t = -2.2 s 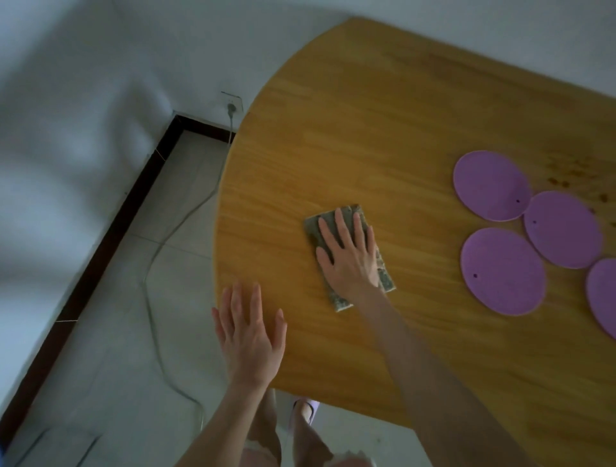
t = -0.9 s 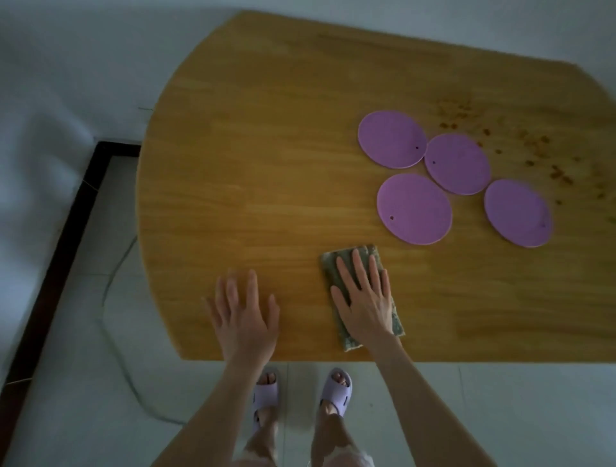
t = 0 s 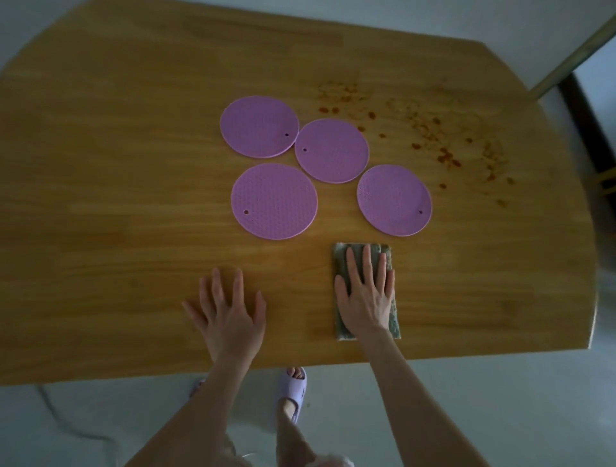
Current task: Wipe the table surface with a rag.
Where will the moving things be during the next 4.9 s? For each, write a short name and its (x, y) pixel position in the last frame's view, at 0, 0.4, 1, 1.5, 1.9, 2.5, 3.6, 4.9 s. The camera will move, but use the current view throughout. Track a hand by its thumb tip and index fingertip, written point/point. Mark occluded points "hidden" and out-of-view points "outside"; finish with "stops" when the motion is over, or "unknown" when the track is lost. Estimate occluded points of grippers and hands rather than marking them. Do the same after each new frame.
folded gray-green rag: (366, 291) (372, 289) (416, 295) (461, 260) (481, 232) (466, 203) (441, 159) (400, 135)
left hand: (259, 294)/(238, 275) (261, 293)/(237, 273) (354, 278)/(346, 256) (396, 267)/(376, 248) (398, 264)/(377, 247) (414, 186)/(392, 171) (410, 190)/(389, 174) (353, 147)/(333, 137)
right hand: (341, 276)/(353, 250) (347, 273)/(358, 247) (394, 274)/(406, 252) (437, 245)/(442, 223) (457, 220)/(465, 197) (444, 193)/(444, 174) (416, 152)/(414, 134) (377, 131)/(370, 115)

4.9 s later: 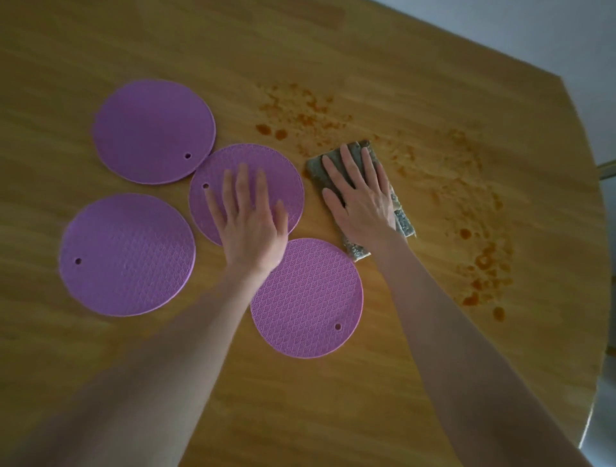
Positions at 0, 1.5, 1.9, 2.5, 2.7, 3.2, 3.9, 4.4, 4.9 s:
folded gray-green rag: (360, 199) (300, 120) (299, 118) (279, 104) (280, 92) (307, 104) (373, 149) (420, 210) (427, 247)
left hand: (276, 203)/(257, 177) (276, 200)/(255, 171) (276, 201)/(256, 172) (276, 203)/(257, 174) (276, 203)/(257, 175) (277, 202)/(258, 175) (278, 202)/(257, 174) (277, 202)/(257, 175) (373, 236)/(347, 200)
right hand: (325, 187)/(328, 156) (262, 114)/(253, 91) (263, 113)/(253, 88) (240, 100)/(231, 74) (243, 80)/(238, 54) (272, 92)/(269, 66) (346, 130)/(353, 102) (391, 188)/(409, 162) (395, 220)/(413, 193)

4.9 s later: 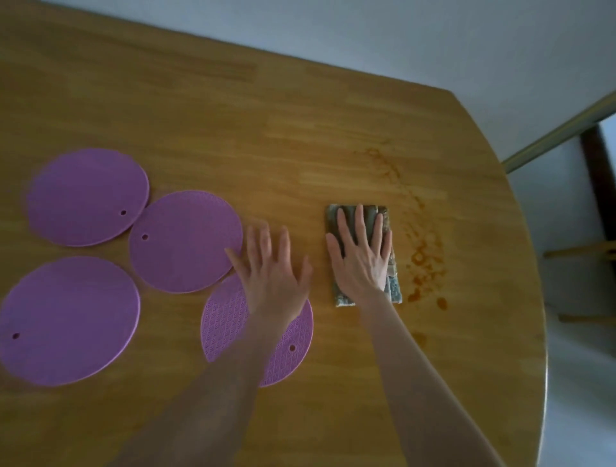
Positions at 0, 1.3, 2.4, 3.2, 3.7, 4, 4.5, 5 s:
folded gray-green rag: (363, 254) (378, 177) (402, 201) (428, 249) (439, 306) (438, 321) (434, 374) (418, 435)
left hand: (308, 254)/(283, 225) (315, 258)/(296, 232) (316, 257)/(295, 231) (317, 258)/(295, 229) (312, 259)/(295, 235) (296, 259)/(291, 235) (356, 352)/(344, 315) (352, 361)/(339, 322)
right hand: (329, 236)/(342, 208) (350, 159)/(360, 138) (377, 181)/(388, 160) (404, 227)/(419, 206) (414, 284)/(429, 258) (412, 299)/(424, 268) (408, 349)/(421, 320) (388, 405)/(405, 371)

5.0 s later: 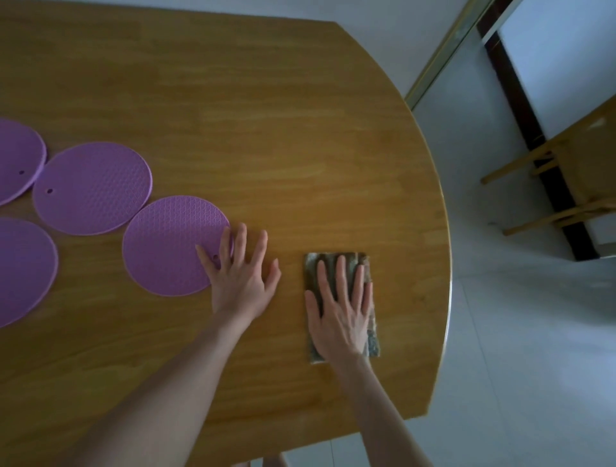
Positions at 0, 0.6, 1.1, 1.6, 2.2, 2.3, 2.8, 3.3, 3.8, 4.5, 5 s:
folded gray-green rag: (342, 306) (394, 325) (413, 355) (405, 368) (397, 315) (412, 295) (412, 278) (387, 335) (320, 410) (285, 371) (267, 396)
left hand: (275, 261)/(261, 235) (316, 323)/(301, 293) (317, 325)/(302, 295) (317, 324)/(302, 293) (331, 317)/(313, 288) (343, 310)/(323, 281) (341, 302)/(322, 274) (273, 348)/(255, 321) (186, 411)/(178, 376) (187, 408)/(178, 371) (219, 382)/(211, 366)
right hand: (311, 288)/(326, 261) (364, 308)/(378, 274) (387, 335)/(402, 302) (373, 345)/(393, 313) (364, 302)/(372, 266) (381, 281)/(389, 248) (385, 267)/(390, 236) (353, 322)/(362, 287) (285, 400)/(296, 356) (241, 356)/(260, 316) (257, 364)/(261, 323)

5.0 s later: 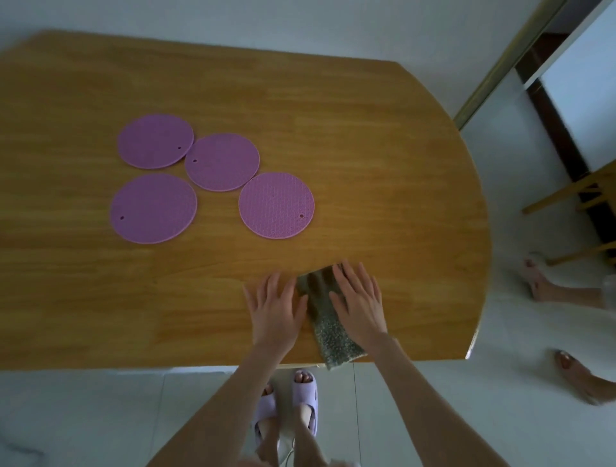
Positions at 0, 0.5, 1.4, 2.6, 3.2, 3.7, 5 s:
folded gray-green rag: (337, 314) (342, 314) (352, 236) (335, 264) (356, 231) (363, 212) (335, 257)
left hand: (304, 295)/(293, 290) (305, 277)/(301, 277) (328, 257)/(325, 253) (295, 278)/(278, 258) (302, 218)/(292, 203) (304, 215)/(293, 196) (243, 264)/(233, 249)
right hand: (331, 288)/(335, 260) (336, 274)/(340, 263) (375, 256)/(379, 248) (310, 249)/(320, 224) (336, 216)/(347, 197) (346, 197)/(358, 179) (318, 240)/(330, 218)

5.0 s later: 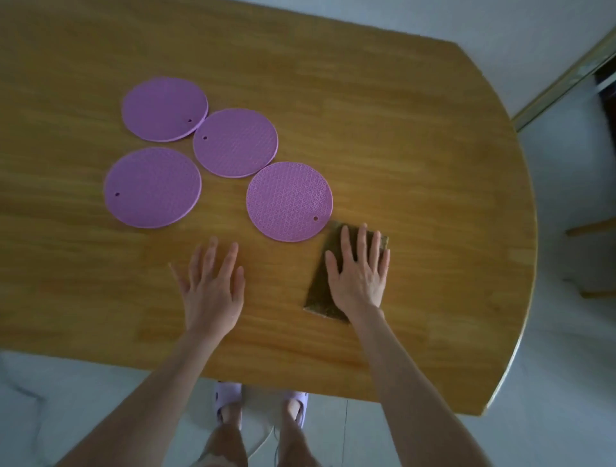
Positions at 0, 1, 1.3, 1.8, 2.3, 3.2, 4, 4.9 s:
folded gray-green rag: (346, 273) (288, 313) (250, 299) (310, 321) (247, 314) (224, 294) (206, 249) (84, 290)
left hand: (240, 268)/(233, 248) (172, 296)/(176, 271) (172, 295)/(175, 270) (171, 297)/(173, 271) (171, 296)/(171, 270) (84, 282)/(94, 258) (48, 277)/(64, 256) outside
right hand: (330, 251)/(348, 227) (267, 283)/(301, 266) (227, 273)/(254, 250) (286, 297)/(311, 276) (211, 296)/(234, 269) (204, 261)/(235, 242) (189, 216)/(217, 200) (56, 267)/(90, 243)

